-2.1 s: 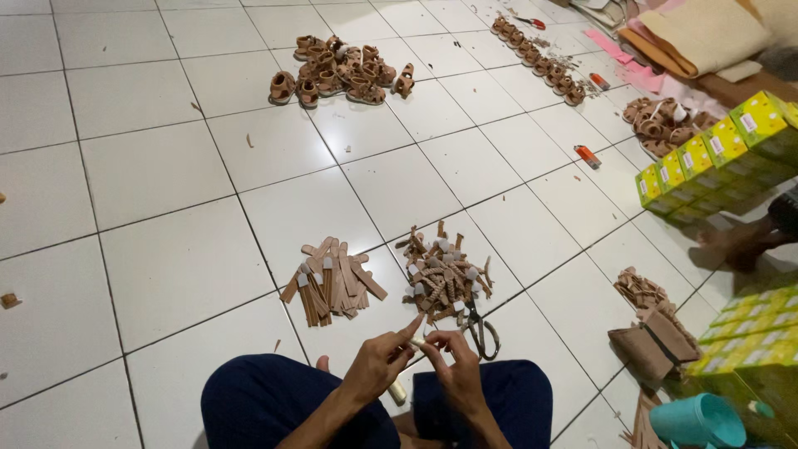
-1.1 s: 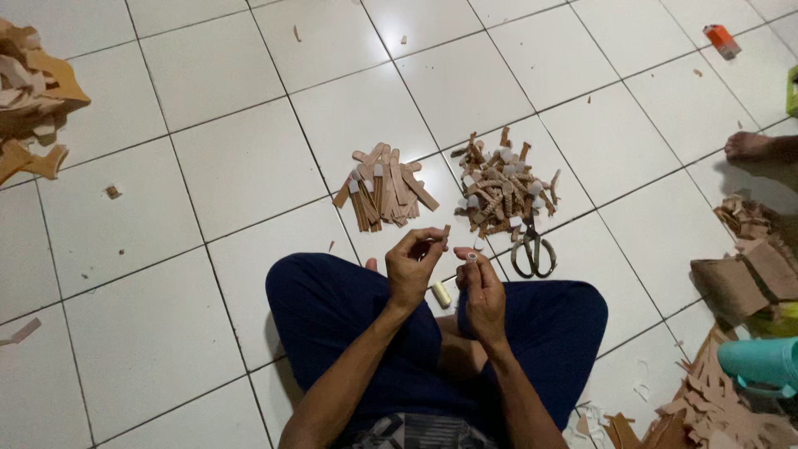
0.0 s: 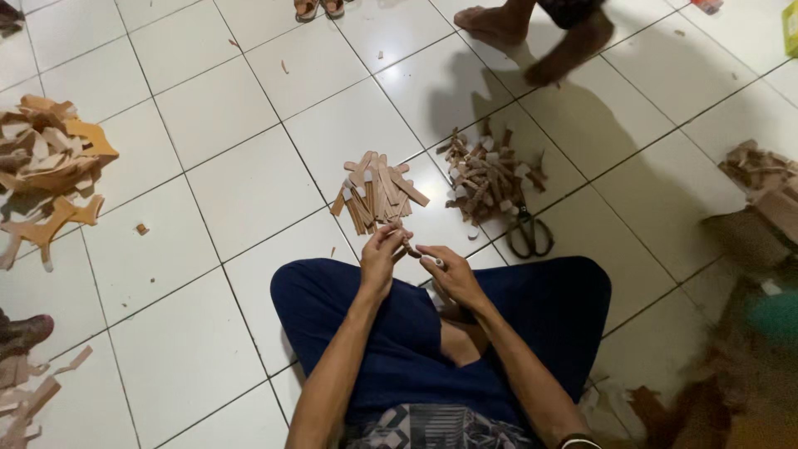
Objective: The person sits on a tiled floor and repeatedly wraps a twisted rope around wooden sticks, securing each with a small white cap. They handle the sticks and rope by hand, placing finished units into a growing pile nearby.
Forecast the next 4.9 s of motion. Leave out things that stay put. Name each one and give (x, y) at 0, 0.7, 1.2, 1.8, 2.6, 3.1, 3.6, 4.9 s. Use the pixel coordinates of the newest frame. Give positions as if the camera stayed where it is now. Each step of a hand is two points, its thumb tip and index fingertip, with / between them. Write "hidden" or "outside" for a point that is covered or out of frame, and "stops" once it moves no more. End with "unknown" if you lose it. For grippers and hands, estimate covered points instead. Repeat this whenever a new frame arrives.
tan slit strap with rounded end: hidden hidden hidden (364, 209) (435, 280) (431, 291) (431, 283) (429, 277)
small metal tube: (434, 261) (445, 260) (465, 255) (457, 263) (462, 271) (459, 278) (456, 280) (465, 282)
left hand: (401, 220)/(406, 212) (404, 227)/(395, 216) (372, 202)/(361, 188) (360, 188)/(353, 185) (432, 269)/(427, 263) (422, 265)/(432, 276) (429, 273)/(423, 270) (429, 273)/(430, 269)
right hand: (413, 255)/(407, 242) (421, 242)/(420, 242) (441, 238)/(445, 239) (429, 250)/(439, 265) (437, 262)/(435, 264) (435, 271)/(434, 269) (435, 276)/(434, 274) (439, 274)/(438, 266)

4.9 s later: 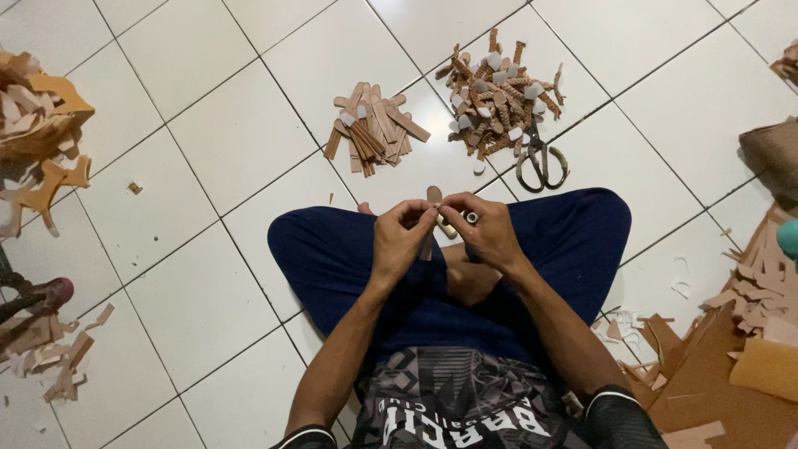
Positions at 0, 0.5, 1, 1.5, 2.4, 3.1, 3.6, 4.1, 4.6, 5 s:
tan slit strap with rounded end: (433, 215) (443, 215) (448, 227) (453, 229) (441, 220) (435, 212) (441, 217) (432, 213) (435, 211) (439, 221)
small metal tube: (471, 217) (474, 219) (476, 220) (478, 221) (488, 219) (467, 213) (472, 214) (458, 229) (468, 219) (463, 229)
left hand: (433, 210)/(434, 206) (438, 219)/(446, 225) (435, 214)/(443, 218) (444, 226)/(444, 221) (429, 220)/(431, 216) (436, 218)/(429, 211) (434, 225)/(433, 218) (426, 215)/(425, 210) (431, 213)/(428, 212) (435, 214)/(442, 222)
right hand: (443, 211)/(442, 203) (451, 211)/(456, 205) (447, 214)/(454, 207) (448, 213)/(447, 215) (460, 216)/(457, 211) (442, 213)/(436, 218) (449, 212)/(444, 210) (437, 223)/(439, 214) (440, 215)/(439, 209) (442, 215)/(448, 210)

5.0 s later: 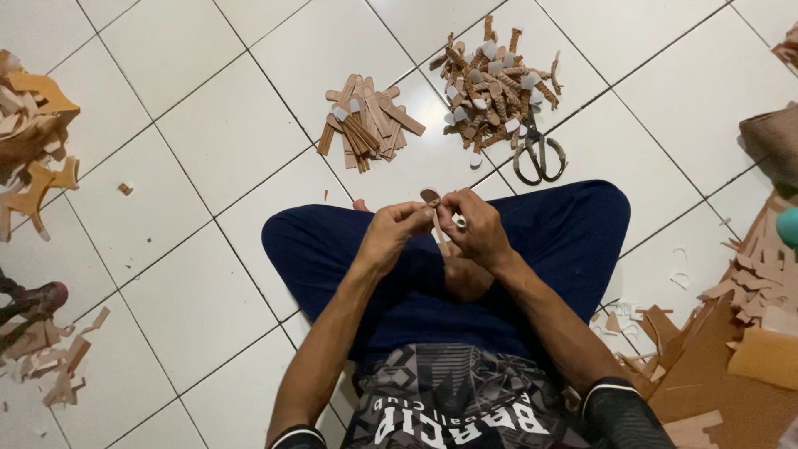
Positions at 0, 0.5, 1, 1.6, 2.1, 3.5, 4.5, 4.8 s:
tan slit strap with rounded end: (435, 216) (436, 205) (436, 201) (434, 203) (432, 202) (458, 199) stops
small metal tube: (460, 223) (471, 214) (474, 211) (467, 208) (470, 205) (493, 211) stops
left hand: (432, 208)/(439, 216) (433, 211)/(435, 205) (429, 207)/(433, 200) (431, 212)/(427, 202) (432, 209)/(435, 206) (460, 202)/(457, 205) (454, 206)/(457, 190) (455, 209)/(454, 203)
right hand: (438, 210)/(444, 204) (442, 206)/(436, 207) (442, 208)/(440, 200) (442, 209)/(443, 204) (439, 201)/(436, 203) (467, 206)/(464, 201) stops

